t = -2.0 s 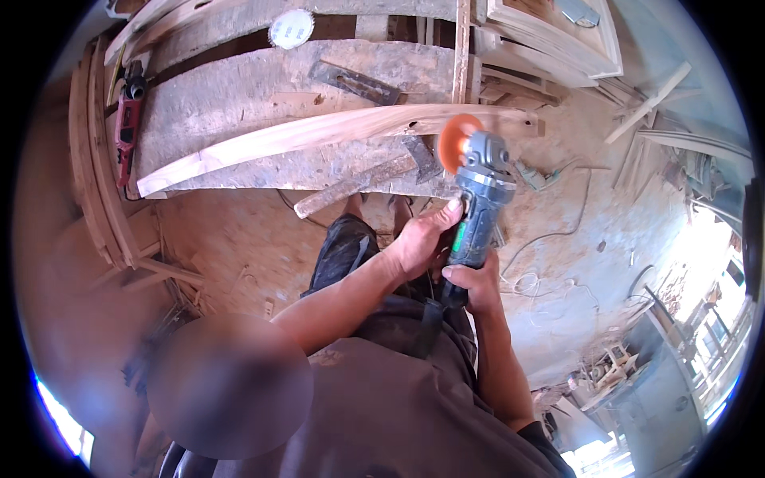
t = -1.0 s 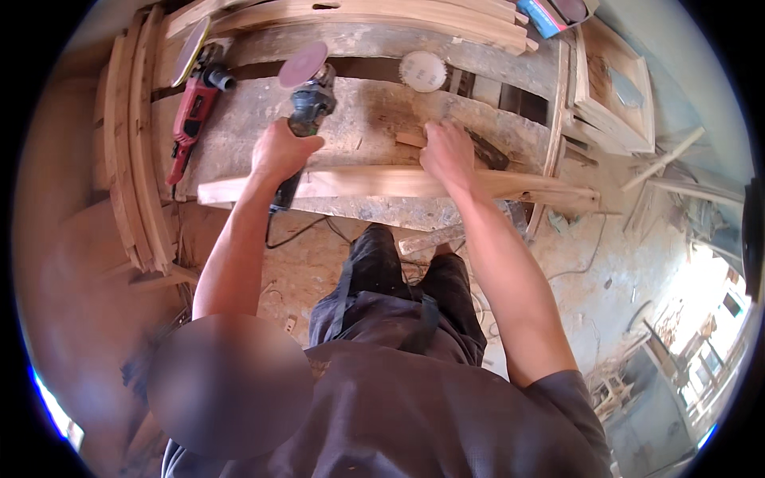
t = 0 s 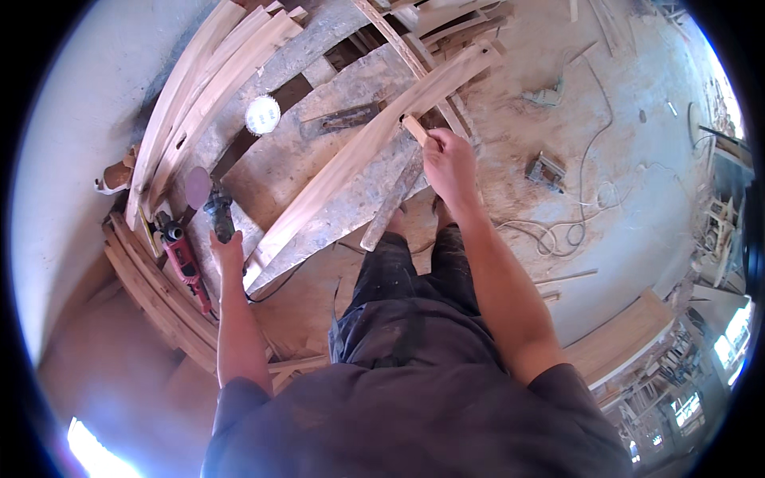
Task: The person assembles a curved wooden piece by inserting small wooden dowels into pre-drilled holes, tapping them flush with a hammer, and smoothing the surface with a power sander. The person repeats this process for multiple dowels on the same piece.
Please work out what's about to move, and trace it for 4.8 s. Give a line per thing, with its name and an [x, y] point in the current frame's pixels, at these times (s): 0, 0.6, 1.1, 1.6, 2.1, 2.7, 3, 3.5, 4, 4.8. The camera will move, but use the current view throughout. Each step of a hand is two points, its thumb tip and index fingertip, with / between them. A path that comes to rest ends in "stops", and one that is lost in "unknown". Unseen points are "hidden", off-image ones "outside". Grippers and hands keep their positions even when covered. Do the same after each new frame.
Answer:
hatchet with wooden handle: [400, 191] [400, 191] [400, 191] [425, 177] [480, 247] [485, 167] [490, 191] [422, 191] [411, 186] [411, 186]
short flat wood strip: [416, 129] [415, 129] [369, 187] [400, 166] [441, 143] [438, 140] [433, 150] [405, 166] [403, 188] [395, 221]
left hand: [236, 233]/[212, 230] [250, 230]/[220, 224] [368, 199]/[366, 205] [395, 173]/[400, 191] [431, 149]/[425, 162] [426, 152]/[423, 156] [425, 151]/[422, 156] [394, 178]/[392, 167] [393, 206]/[392, 199] [388, 228]/[386, 227]
right hand: [431, 139]/[428, 136] [425, 135]/[422, 137] [411, 183]/[424, 165] [415, 197]/[440, 179] [464, 249]/[462, 255] [472, 193]/[481, 186] [471, 198]/[480, 197] [416, 184]/[423, 185] [417, 172]/[413, 179] [395, 218]/[399, 226]

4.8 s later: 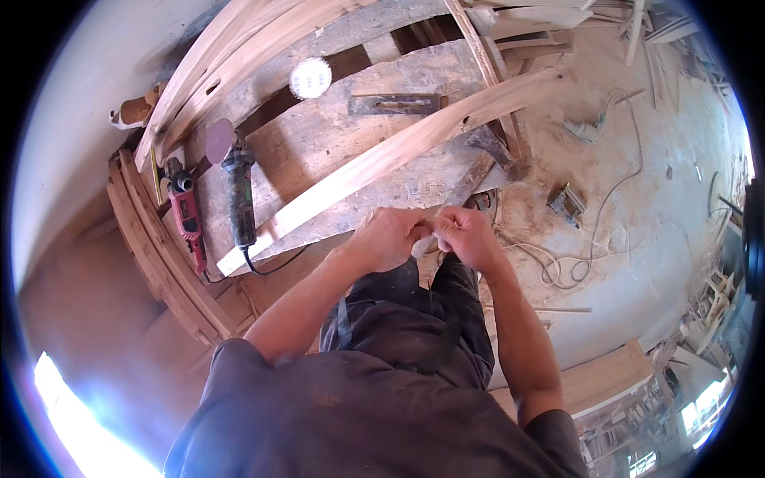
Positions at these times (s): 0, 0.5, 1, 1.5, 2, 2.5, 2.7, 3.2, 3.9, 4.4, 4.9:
hatchet with wooden handle: [464, 191] [464, 191] [453, 196] [485, 225] [544, 266] [526, 264] [521, 263] [541, 282] [477, 243] [497, 238] [456, 183]
flat slotted metal plane blade: [396, 105] [396, 105] [397, 102] [339, 76] [423, 158] [452, 156] [461, 163] [437, 182] [392, 153] [348, 127] [318, 105]
short flat wood strip: [430, 223] [361, 166] [337, 154] [316, 143] [316, 143] [316, 143] [316, 143] [316, 143] [316, 143] hidden hidden
left hand: [421, 229]/[418, 227] [358, 168]/[358, 163] [367, 104]/[372, 78] [325, 113]/[319, 113] [429, 177]/[425, 161] [446, 166]/[446, 161] [450, 168]/[449, 166] [431, 176]/[445, 179] [432, 181]/[441, 176] [348, 134]/[346, 123] [312, 122]/[315, 105]
right hand: [431, 220]/[431, 229] [424, 181]/[428, 193] [452, 196]/[468, 200] [462, 234]/[466, 230] [515, 279]/[517, 278] [498, 283]/[502, 280] [496, 284]/[500, 281] [507, 280]/[525, 275] [479, 264]/[484, 252] [466, 233]/[471, 238] [432, 175]/[430, 188]

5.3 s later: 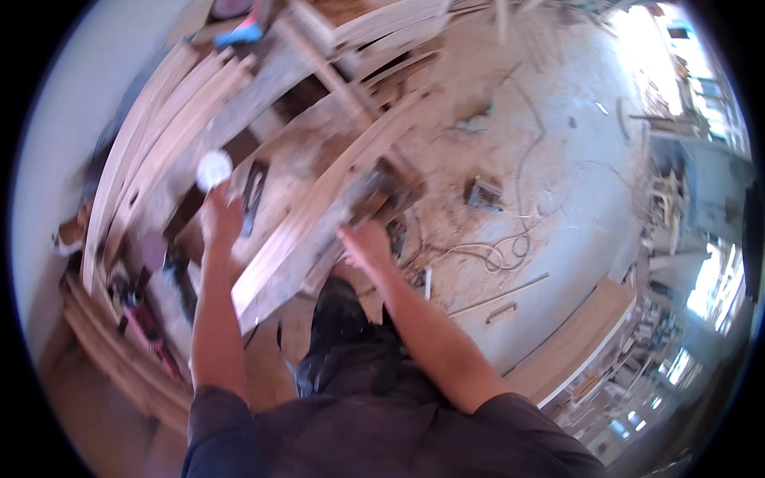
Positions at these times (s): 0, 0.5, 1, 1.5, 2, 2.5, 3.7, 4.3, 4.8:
hatchet with wooden handle: [356, 221] [346, 241] [333, 246] [333, 246] hidden hidden hidden hidden hidden
left hand: [241, 199]/[232, 185] [315, 311]/[310, 308] [383, 374]/[378, 373] [373, 381]/[366, 378] [359, 359]/[357, 357] [344, 364]/[341, 362] [345, 359]/[344, 354] [389, 339]/[386, 336] [378, 368]/[374, 365]
right hand: [343, 228]/[353, 249] [356, 214]/[376, 227] [352, 178]/[379, 184] [368, 163]/[393, 167] [337, 321]/[338, 318] [307, 316]/[304, 313] [357, 302]/[355, 298] [399, 304]/[394, 296] [413, 305]/[407, 291]

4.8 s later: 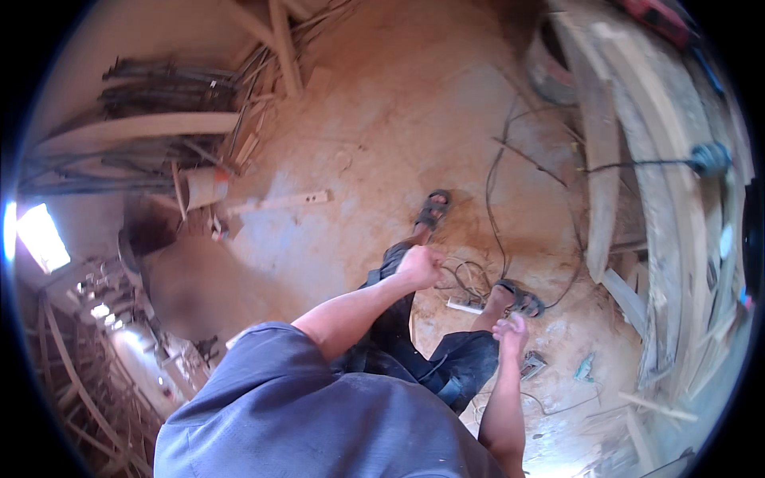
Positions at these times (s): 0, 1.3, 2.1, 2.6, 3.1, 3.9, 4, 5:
small wooden peg: hidden hidden hidden [358, 66] [348, 44] outside outside [642, 357]
left hand: [440, 273]/[442, 265] [405, 215]/[401, 223] [337, 90]/[339, 96] [358, 66]/[357, 65] [349, 51]/[350, 52] outside outside [694, 126]/[688, 123]
right hand: [504, 323]/[513, 313] [552, 343]/[553, 334] unknown

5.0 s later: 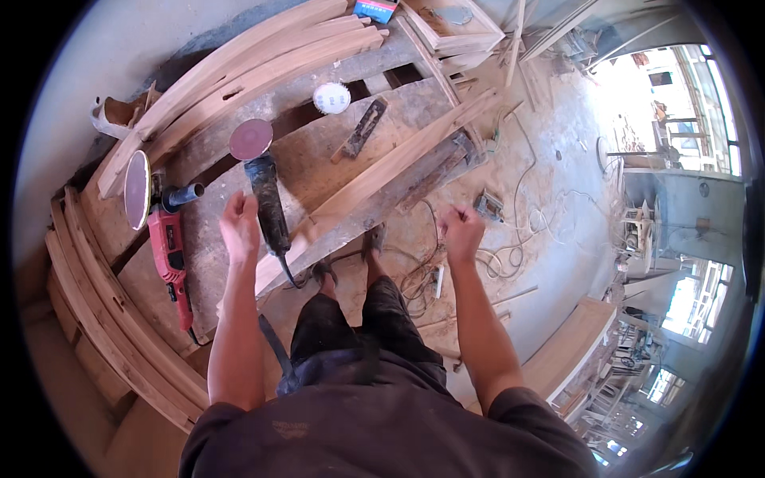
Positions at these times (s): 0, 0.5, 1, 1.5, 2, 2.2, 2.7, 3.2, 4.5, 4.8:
small wooden peg: [455, 212] [466, 137] [461, 132] [380, 84] [155, 82] [155, 82] [157, 82] [158, 81] [453, 129] [454, 129]
left hand: [251, 202]/[249, 200] [353, 181]/[347, 189] [343, 182]/[340, 191] [357, 181]/[353, 192] [389, 194]/[382, 190] [397, 197]/[390, 186] [410, 197]/[398, 183] [394, 198]/[391, 190] [334, 189]/[332, 194] [337, 187]/[335, 194]
right hand: [445, 208]/[446, 209] [468, 140]/[466, 144] [460, 135]/[458, 140] [388, 86]/[384, 84] [161, 78]/[161, 77] [159, 92]/[160, 92] [164, 92]/[166, 91] [165, 73]/[165, 76] [453, 132]/[453, 139] [451, 131]/[457, 135]

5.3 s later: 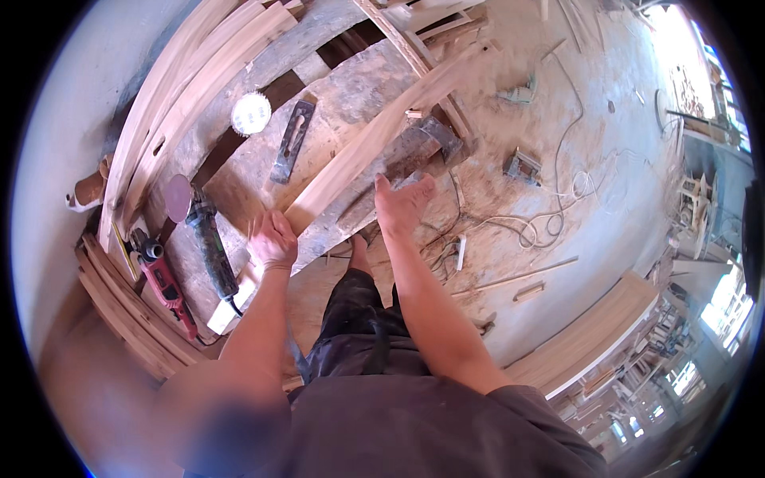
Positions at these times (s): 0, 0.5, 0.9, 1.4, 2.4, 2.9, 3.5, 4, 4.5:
hatchet with wooden handle: [394, 177] [452, 188] [445, 183] [416, 162] [443, 153] [462, 221] [503, 261] hidden hidden
left hand: [278, 217]/[279, 222] [277, 215]/[278, 220] [277, 217]/[279, 218] [276, 219]/[278, 218] [278, 217]/[280, 219] [281, 212]/[282, 217] [271, 300]/[246, 289] [269, 312]/[268, 305] [234, 284]/[212, 275]
right hand: [389, 177]/[424, 177] [416, 199]/[421, 199] [405, 193]/[418, 191] [399, 188]/[417, 176] [433, 175]/[445, 162] [440, 230]/[444, 232] [508, 243]/[499, 242] [324, 289]/[320, 270] [255, 296]/[258, 302]

